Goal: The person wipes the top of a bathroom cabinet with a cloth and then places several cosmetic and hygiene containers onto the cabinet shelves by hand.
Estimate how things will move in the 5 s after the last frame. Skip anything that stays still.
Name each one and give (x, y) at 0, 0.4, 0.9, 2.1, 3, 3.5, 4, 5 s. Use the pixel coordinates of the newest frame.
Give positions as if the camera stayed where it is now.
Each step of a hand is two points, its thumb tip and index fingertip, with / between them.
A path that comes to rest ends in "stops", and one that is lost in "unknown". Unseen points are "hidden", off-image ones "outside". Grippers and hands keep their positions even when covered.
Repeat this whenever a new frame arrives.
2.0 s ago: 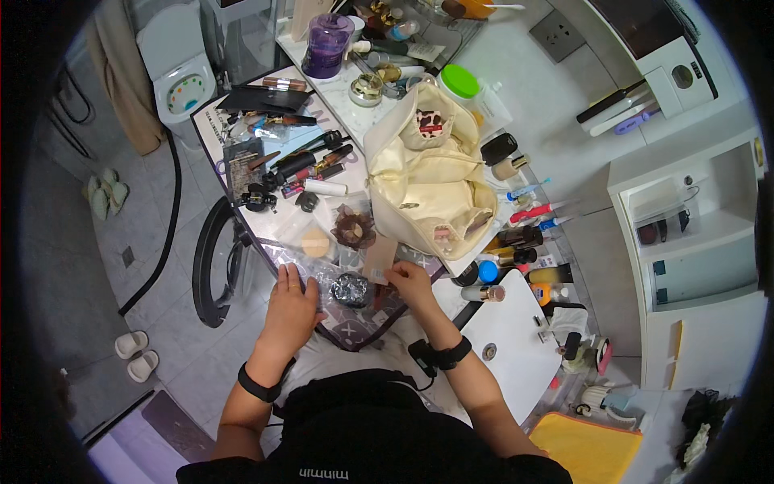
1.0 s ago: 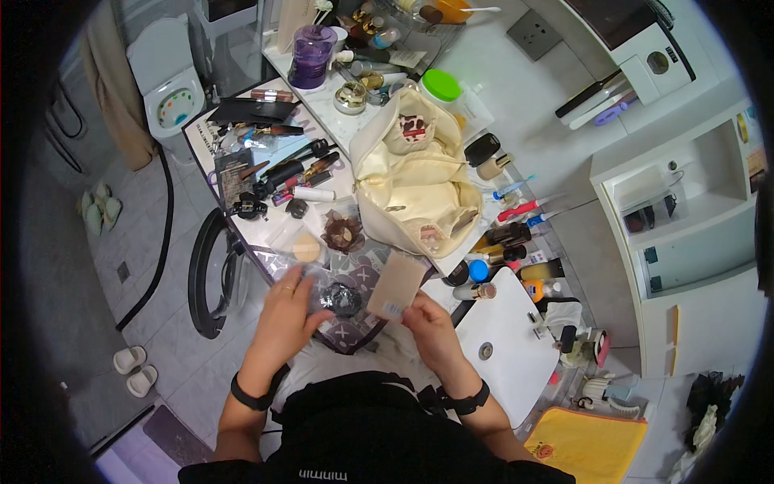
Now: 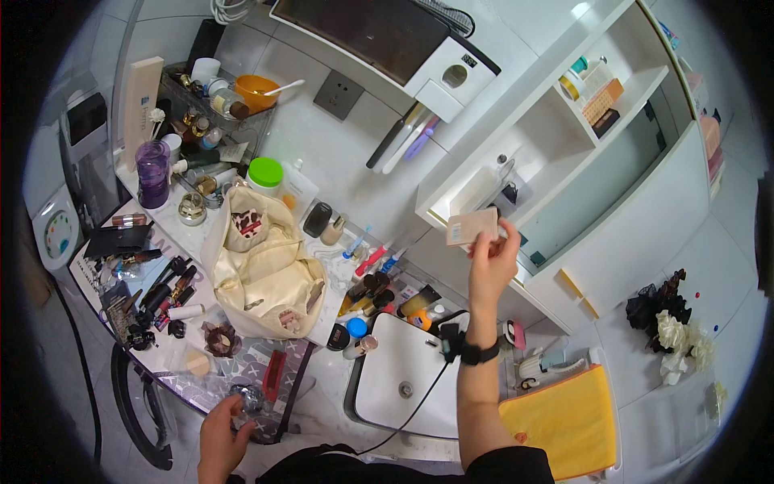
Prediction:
flat beige cosmetic box: (472, 226) (455, 198) stops
slim red case: (275, 374) (275, 374) (275, 374) (275, 374) (275, 374) (275, 374) (281, 384) (395, 345)
left hand: (253, 427)/(237, 400) (247, 426)/(233, 400) (247, 425)/(234, 402) (250, 428)/(237, 406) (240, 436)/(223, 408) (234, 429)/(221, 399) stops
right hand: (485, 233)/(496, 224) (467, 186)/(472, 180) (457, 198)/(462, 194) (452, 201)/(456, 190) (434, 216)/(442, 205) (297, 379)/(296, 364) (266, 370)/(283, 356) (393, 327)/(393, 320)

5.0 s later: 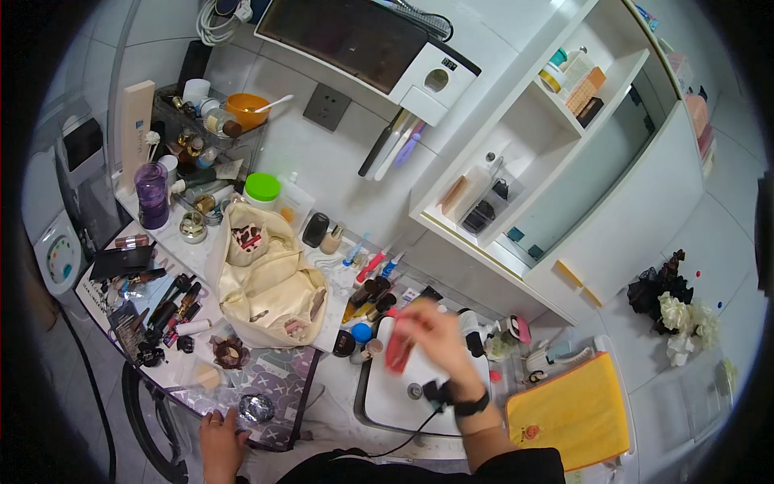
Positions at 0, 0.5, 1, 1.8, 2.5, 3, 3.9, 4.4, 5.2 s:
slim red case: (400, 344) (470, 173) (451, 193) (453, 200) (444, 199) (448, 198) (453, 182) stops
brown flower hair tie: (230, 352) (230, 352) (230, 352) (230, 352) (230, 352) (230, 352) (230, 352) (230, 352) (262, 407)
clear bag of black hair ties: (255, 408) (255, 408) (255, 408) (255, 408) (255, 408) (255, 408) (262, 405) (287, 399) (309, 399)
left hand: (251, 440)/(232, 414) (247, 436)/(231, 409) (247, 440)/(229, 412) (250, 438)/(233, 409) (247, 443)/(230, 412) (248, 441)/(230, 410) (256, 436)/(242, 410) (234, 388)/(224, 365) (262, 402)/(255, 394)
right hand: (398, 327)/(398, 320) (482, 165)/(490, 158) (466, 178)/(466, 169) (470, 175)/(471, 168) (457, 184)/(457, 170) (463, 181)/(457, 165) (279, 414)/(266, 386) (292, 405)/(289, 392) (310, 404)/(310, 389)

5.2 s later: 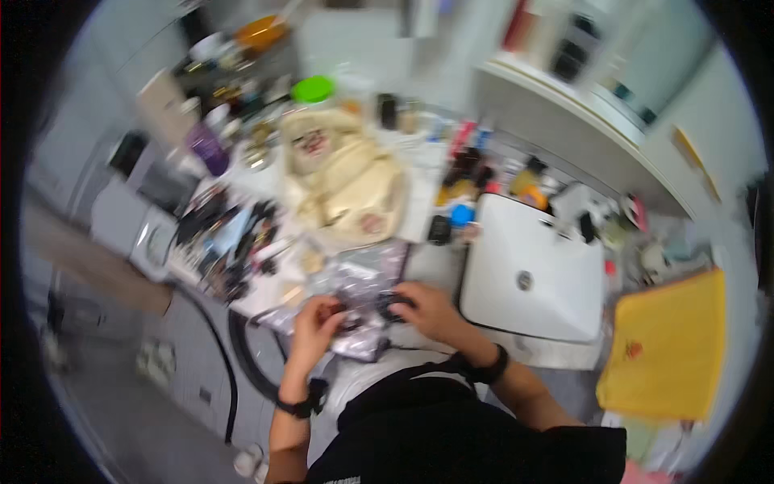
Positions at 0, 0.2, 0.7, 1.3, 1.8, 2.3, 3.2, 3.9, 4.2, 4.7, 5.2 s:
brown flower hair tie: (343, 319) (336, 332) (432, 329) (509, 185) outside hidden hidden hidden hidden hidden hidden
clear bag of black hair ties: (392, 305) (370, 294) (367, 296) (367, 296) (367, 296) (367, 296) (367, 296) (367, 296) (362, 297) (362, 286) (481, 142)
left hand: (344, 314)/(336, 306) (329, 329)/(325, 319) (416, 336)/(410, 325) (493, 191)/(487, 171) unknown
right hand: (395, 310)/(396, 292) (368, 309)/(373, 281) (437, 339)/(439, 321) (525, 327)/(530, 308) (551, 318)/(554, 303) (541, 307)/(543, 295) (526, 314)/(527, 305) (542, 324)/(540, 319) (541, 328)/(538, 323) (529, 333)/(528, 325) (522, 335)/(519, 326)

